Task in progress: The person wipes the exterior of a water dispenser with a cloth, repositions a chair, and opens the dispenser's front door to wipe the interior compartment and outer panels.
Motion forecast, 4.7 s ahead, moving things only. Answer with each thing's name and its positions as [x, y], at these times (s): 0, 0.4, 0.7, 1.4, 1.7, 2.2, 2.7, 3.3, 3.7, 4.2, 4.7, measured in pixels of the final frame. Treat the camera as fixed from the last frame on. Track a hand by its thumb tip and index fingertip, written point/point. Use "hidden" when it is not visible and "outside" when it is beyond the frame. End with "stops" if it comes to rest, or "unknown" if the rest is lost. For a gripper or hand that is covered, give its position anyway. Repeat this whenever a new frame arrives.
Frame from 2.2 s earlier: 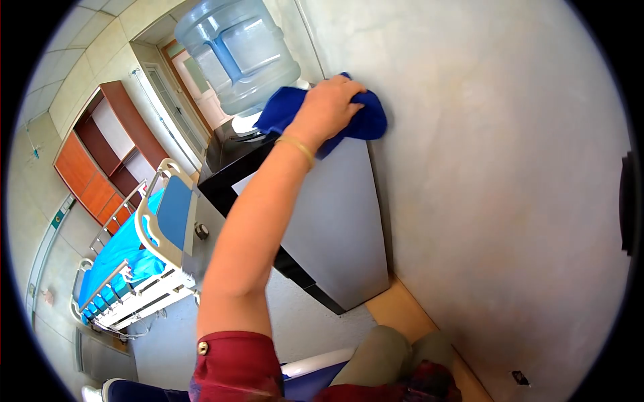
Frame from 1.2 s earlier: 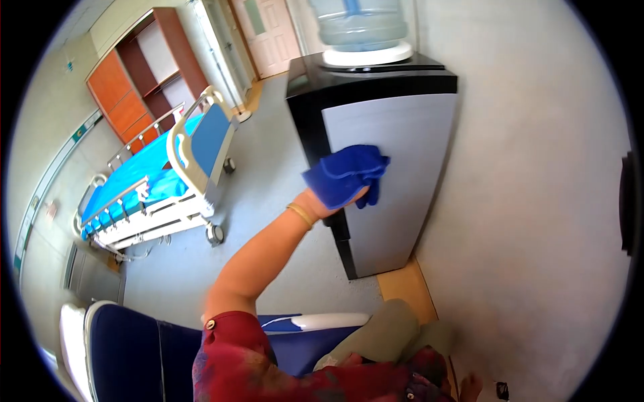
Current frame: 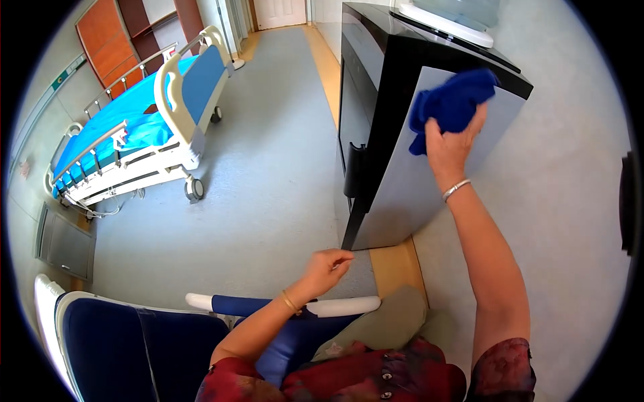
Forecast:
blue cloth: [451, 104] [388, 125] [399, 189] [358, 127] [358, 145] [384, 98] [425, 176] [433, 83] [439, 98] [410, 155] [403, 120]
left hand: [350, 260]/[353, 255] [331, 257]/[332, 253] [334, 277]/[333, 272] [332, 288]/[333, 279] [329, 288]/[329, 279] [330, 287]/[328, 279] [331, 288]/[331, 279] [322, 301]/[322, 287] [326, 321]/[318, 297] [321, 320]/[316, 301] [316, 323]/[310, 305]
right hand: [431, 118]/[474, 97] [392, 137]/[393, 123] [401, 193]/[392, 189] [362, 133]/[359, 125] [368, 145]/[359, 136] [417, 69]/[405, 40] [439, 175]/[422, 165] [475, 45]/[450, 21] [481, 74]/[470, 37] [387, 170]/[377, 153] [415, 132]/[409, 119]

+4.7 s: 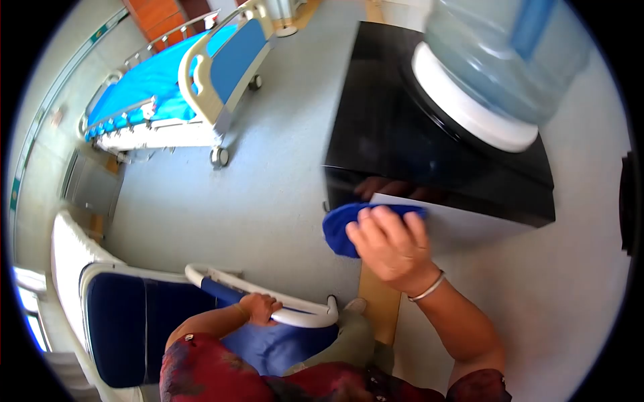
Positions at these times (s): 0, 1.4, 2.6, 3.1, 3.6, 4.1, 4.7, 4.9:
blue cloth: [357, 223] [333, 195] [377, 183] [370, 191] [383, 146] [258, 203] [252, 218] [252, 218]
blue padded chair with white frame: [206, 307] [203, 333] [198, 338] [195, 341] [195, 340] [195, 339] [219, 332] [219, 331]
left hand: [277, 322]/[277, 306] [96, 326]/[82, 316] [104, 344]/[87, 342] [103, 343]/[87, 343] [108, 354]/[91, 350] [106, 350]/[89, 347] [212, 398]/outside [212, 400]/outside
right hand: [367, 237]/[361, 225] [371, 200]/[321, 143] [416, 169]/[365, 131] [398, 182]/[352, 141] [414, 111]/[377, 75] [230, 252]/[188, 208] [251, 349]/[237, 343] [253, 310]/[252, 303]

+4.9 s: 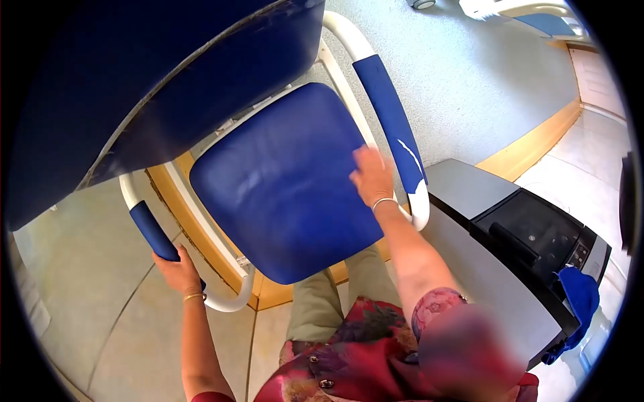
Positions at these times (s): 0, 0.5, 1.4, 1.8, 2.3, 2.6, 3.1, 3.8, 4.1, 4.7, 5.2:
blue padded chair with white frame: [252, 131] [213, 155] [185, 169] [188, 187] [221, 209] [219, 209] [185, 228] [171, 258] [185, 267] [176, 266] [359, 226]
left hand: [178, 247]/[157, 249] [175, 246]/[174, 248] [173, 253]/[171, 254] [199, 303]/[198, 305] [206, 310]/[209, 314] [206, 311]/[207, 314] [214, 320]/[219, 321] [214, 331]/[219, 330] [248, 351]/[252, 349] [266, 348]/[244, 353] [336, 117]/[321, 122]
right hand: [359, 174]/[362, 163] [375, 108]/[386, 102] [368, 101]/[379, 108] [339, 120]/[357, 114] [316, 119]/[338, 111] [313, 116]/[338, 107] [315, 117]/[339, 111] [308, 120]/[327, 118] [287, 147]/[306, 133] [247, 138]/[275, 110] [414, 110]/[402, 110]

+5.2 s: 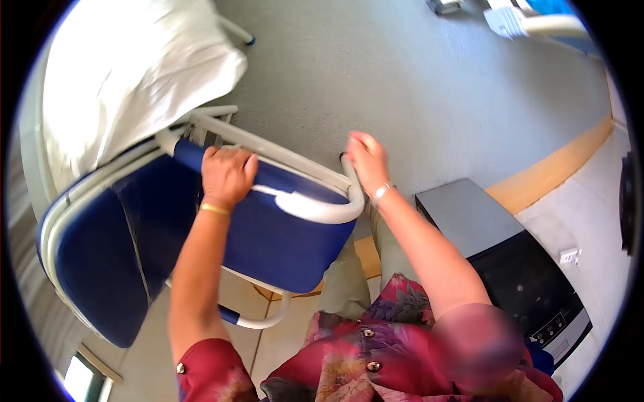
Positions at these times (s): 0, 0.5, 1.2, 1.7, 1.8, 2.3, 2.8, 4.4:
blue cloth: [540, 359] [540, 359] [540, 359] [540, 359] [540, 359] [540, 359] [540, 359] [482, 396]
blue padded chair with white frame: [226, 236] [267, 192] [262, 262] [262, 262] [262, 262] [262, 262] [262, 262] hidden
left hand: [256, 157]/[247, 159] [252, 164]/[249, 161] [247, 142]/[248, 140] [340, 226]/[356, 218] [346, 219]/[359, 210] [368, 234]/[366, 226] [364, 238]/[365, 227] [346, 197]/[354, 186]
right hand: [349, 142]/[346, 139] [412, 233]/[418, 228] [385, 262]/[396, 264] [340, 285]/[336, 285] [322, 288]/[319, 286] [357, 279]/[358, 274] [361, 282]/[363, 277] outside

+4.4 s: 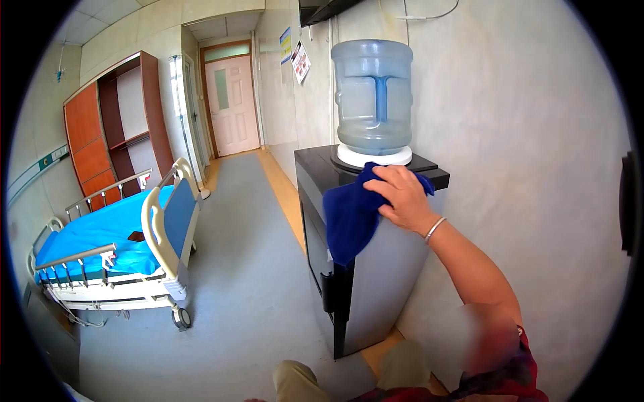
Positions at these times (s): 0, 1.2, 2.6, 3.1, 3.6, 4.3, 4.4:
blue cloth: [360, 206] [428, 192] [397, 157] [398, 177] [413, 275] [386, 325] [384, 332]
left hand: outside [344, 190]/[333, 182] [297, 192]/[291, 183] [288, 188]/[286, 182] [283, 186]/[286, 179] [290, 187]/[287, 176] [290, 187]/[286, 176]
right hand: [383, 205]/[370, 186] [447, 173]/[438, 174] [397, 145]/[395, 142] [406, 173]/[400, 175] [424, 255]/[412, 247] [384, 311]/[385, 302] [383, 315]/[380, 309]

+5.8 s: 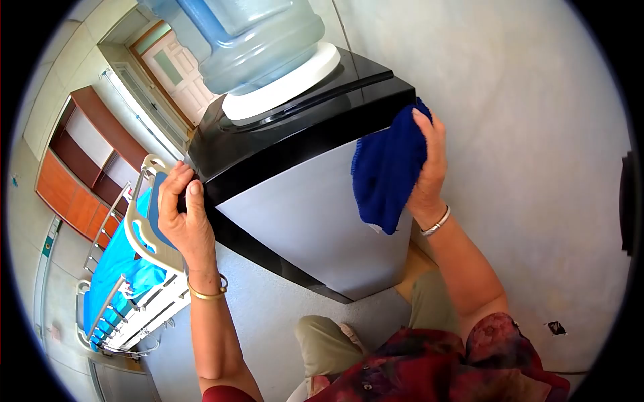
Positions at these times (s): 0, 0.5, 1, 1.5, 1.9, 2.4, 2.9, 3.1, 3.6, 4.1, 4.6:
blue cloth: [390, 169] [411, 160] [242, 283] [239, 272] [202, 178] [198, 146] [197, 137] [191, 138] [234, 216] [236, 285] [191, 231]
left hand: [194, 180]/[191, 173] [221, 238]/[196, 229] [186, 372]/[158, 277] [214, 264]/[187, 233] [166, 167]/[158, 152] [182, 162]/[196, 144] [189, 138]/[195, 146] [176, 136]/[186, 139] [229, 211]/[239, 205] [255, 297]/[261, 293] [207, 228]/[203, 213]
right hand: [395, 140]/[411, 113] [423, 121]/[424, 92] [229, 314]/[196, 297] [317, 22]/[320, 7] [346, 64]/[329, 59] [334, 70]/[322, 63] [326, 73]/[321, 73] stops

